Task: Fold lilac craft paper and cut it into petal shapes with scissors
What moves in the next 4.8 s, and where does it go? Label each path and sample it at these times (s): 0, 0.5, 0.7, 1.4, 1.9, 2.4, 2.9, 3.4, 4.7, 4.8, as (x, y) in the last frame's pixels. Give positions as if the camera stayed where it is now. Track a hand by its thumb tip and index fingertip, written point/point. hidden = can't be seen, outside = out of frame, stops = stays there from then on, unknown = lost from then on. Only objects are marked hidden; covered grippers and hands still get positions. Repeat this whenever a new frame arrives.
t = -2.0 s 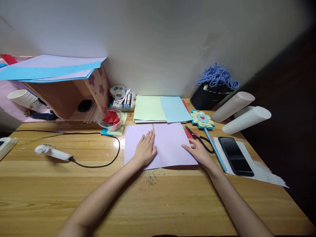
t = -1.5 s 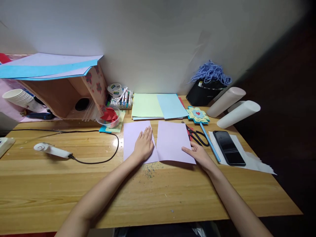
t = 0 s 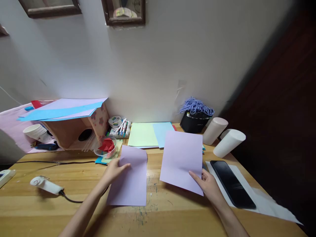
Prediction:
lilac paper sheet with creases: (183, 161) (172, 172) (168, 178) (163, 195) (160, 198) (159, 200) (158, 198) (158, 199) (163, 197) (163, 197)
flat lilac paper sheet: (130, 178) (143, 138) stops
left hand: (130, 162)/(128, 161) (141, 131)/(134, 123) (145, 140)/(145, 135) (146, 188)/(152, 177) (142, 182)/(149, 182) (139, 180)/(144, 179) (142, 183)/(151, 175) (145, 188)/(153, 180) (149, 196)/(155, 183) (149, 196)/(155, 183)
right hand: (190, 171)/(189, 168) (183, 178)/(179, 175) (179, 182)/(174, 180) (170, 183)/(163, 170) (169, 197)/(159, 187) (169, 198)/(159, 189) (168, 199)/(158, 190) (168, 200)/(158, 190) (189, 208)/(177, 195) (193, 209)/(180, 196)

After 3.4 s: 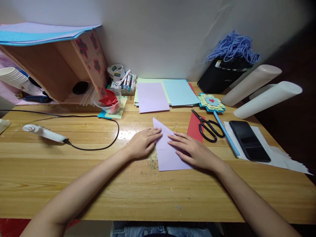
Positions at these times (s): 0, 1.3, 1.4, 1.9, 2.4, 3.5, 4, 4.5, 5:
lilac paper sheet with creases: (168, 150) (174, 149) (174, 149) (173, 153) (173, 152) (172, 147) (156, 116) (156, 123) (159, 126)
left hand: (154, 141)/(163, 135) (159, 148)/(166, 137) (159, 148)/(166, 137) (159, 148)/(165, 139) (158, 149)/(165, 139) (156, 141)/(160, 137) (163, 104)/(154, 112) (165, 107)/(148, 114) (172, 108)/(147, 111)
right hand: (179, 151)/(168, 143) (201, 158)/(190, 147) (204, 159)/(193, 148) (174, 141)/(160, 132) (170, 135)/(158, 128) (158, 125)/(160, 125) (186, 96)/(184, 98) (196, 93)/(196, 98) (211, 83)/(202, 93)

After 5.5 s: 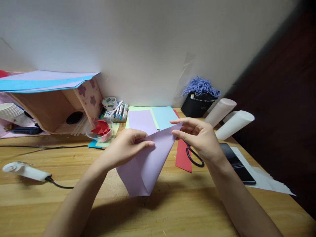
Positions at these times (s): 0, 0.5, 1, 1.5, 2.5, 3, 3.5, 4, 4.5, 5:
lilac paper sheet with creases: (146, 161) (143, 167) (144, 163) (147, 180) (152, 150) (160, 144) (162, 129) (158, 122) (164, 128) (163, 127)
black scissors: (193, 153) (193, 153) (193, 153) (193, 153) (193, 153) (193, 153) (191, 150) (192, 155) (183, 165) (182, 164)
left hand: (154, 143)/(138, 149) (153, 144)/(137, 145) (153, 139)/(137, 143) (155, 132)/(150, 138) (127, 126)/(127, 125) (151, 135)/(147, 139) (150, 126)/(148, 130) (145, 124)/(143, 129) (151, 128)/(150, 131) (151, 128)/(149, 132)
right hand: (174, 131)/(172, 124) (179, 121)/(171, 127) (160, 133)/(157, 137) (149, 148)/(149, 154) (167, 142)/(167, 147) (187, 132)/(185, 138) (193, 152)/(195, 149) (199, 150)/(182, 155) (191, 164)/(173, 169) (187, 164)/(174, 169)

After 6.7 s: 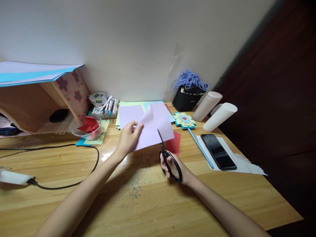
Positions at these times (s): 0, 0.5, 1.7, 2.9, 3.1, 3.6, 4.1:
lilac paper sheet with creases: (153, 127) (155, 131) (153, 138) (149, 148) (148, 149) (149, 152) (151, 156)
left hand: (143, 125)/(141, 130) (146, 128)/(144, 132) (148, 130)/(145, 136) (148, 131)/(145, 140) (148, 131)/(144, 141) (150, 133)/(147, 142) (154, 135)/(151, 144)
right hand: (169, 158)/(162, 162) (165, 154)/(162, 161) (161, 153)/(161, 158) (160, 156)/(158, 163) (161, 156)/(158, 163) (162, 156)/(157, 164) (167, 153)/(163, 174)

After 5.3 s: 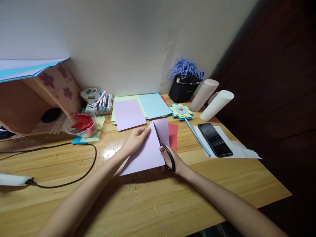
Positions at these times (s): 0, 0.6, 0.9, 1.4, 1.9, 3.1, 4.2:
lilac paper sheet with creases: (147, 153) (146, 158) (146, 158) (146, 161) (138, 169) (144, 147) (133, 152)
black scissors: (164, 149) (161, 152) (161, 152) (161, 151) (180, 129) (183, 135) (183, 135)
left hand: (151, 128)/(148, 138) (150, 128)/(146, 138) (149, 128)/(147, 138) (151, 129)/(147, 139) (159, 152)/(156, 155) (143, 117)/(144, 125) (125, 157)/(118, 142)
right hand: (159, 147)/(154, 155) (156, 150)/(151, 159) (156, 150)/(151, 159) (155, 150)/(150, 157) (178, 130)/(183, 133) (155, 150)/(151, 153) (158, 159)/(155, 146)

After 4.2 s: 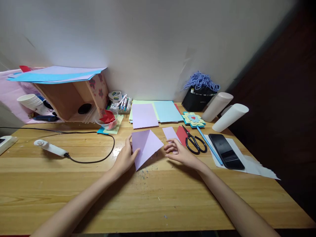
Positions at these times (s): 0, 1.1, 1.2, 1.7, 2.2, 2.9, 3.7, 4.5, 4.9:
lilac paper sheet with creases: (146, 146) (150, 150) (150, 150) (150, 148) (150, 149) (152, 148) (152, 154) (161, 149) (162, 148)
left hand: (139, 148)/(134, 135) (137, 153)/(140, 159) (142, 155)/(140, 157) (141, 150)/(134, 154) (140, 152)/(136, 141) (140, 149)/(140, 150) (143, 151)/(143, 148) (160, 137)/(157, 143) (160, 136)/(156, 144)
right hand: (167, 155)/(165, 144) (160, 150)/(159, 150) (159, 149)/(160, 147) (161, 146)/(164, 147) (160, 147)/(164, 140) (164, 144)/(170, 150) (163, 145)/(163, 147) (163, 144)/(162, 141) (169, 139)/(169, 143)

